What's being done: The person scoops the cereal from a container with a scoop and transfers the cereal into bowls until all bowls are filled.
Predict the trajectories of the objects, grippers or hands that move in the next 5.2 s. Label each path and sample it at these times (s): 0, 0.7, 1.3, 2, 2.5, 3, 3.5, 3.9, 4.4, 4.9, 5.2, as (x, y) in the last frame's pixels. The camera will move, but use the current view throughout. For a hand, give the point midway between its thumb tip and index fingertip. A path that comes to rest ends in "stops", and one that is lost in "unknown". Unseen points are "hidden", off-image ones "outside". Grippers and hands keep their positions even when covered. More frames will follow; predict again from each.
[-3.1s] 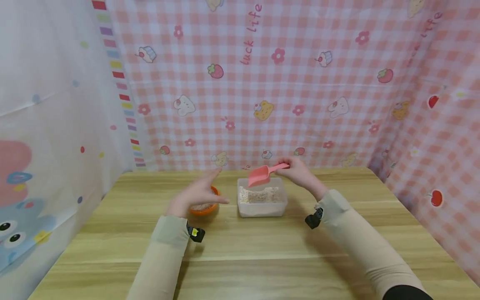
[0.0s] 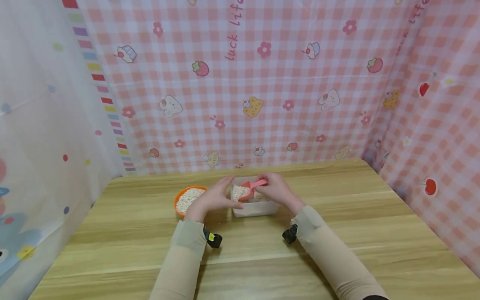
pink plastic scoop: (247, 191) (248, 190) (255, 181) (260, 172) (261, 171) (261, 167) (255, 165) (244, 166) (231, 170) (219, 176) (211, 180)
right hand: (254, 185) (257, 183) (266, 178) (273, 169) (272, 169) (274, 165) (268, 162) (258, 163) (244, 166) (232, 171) (225, 174)

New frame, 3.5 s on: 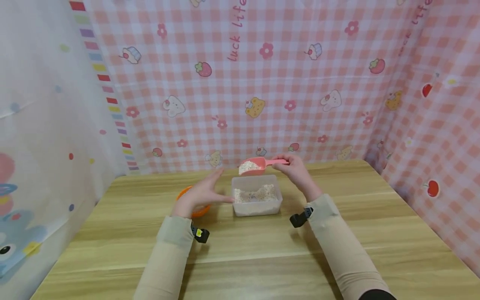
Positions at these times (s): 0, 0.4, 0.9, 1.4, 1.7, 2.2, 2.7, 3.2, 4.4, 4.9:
pink plastic scoop: (257, 165) (246, 166) (233, 170) (221, 176) (213, 179) (202, 185) (198, 190) (199, 189) (217, 184) (216, 183)
left hand: (228, 180) (216, 182) (201, 192) (194, 197) stops
right hand: (269, 162) (259, 162) (245, 166) (234, 171) (227, 174) (214, 178) (207, 183) (208, 180) (222, 176) (221, 174)

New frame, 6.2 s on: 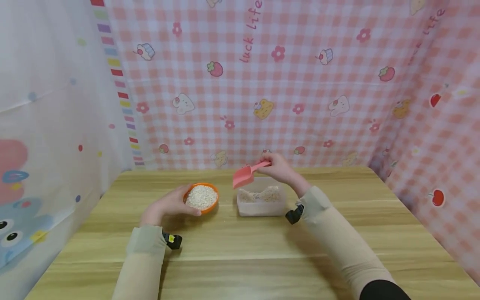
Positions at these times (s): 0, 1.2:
pink plastic scoop: (245, 175) (265, 192)
right hand: (255, 167) (274, 184)

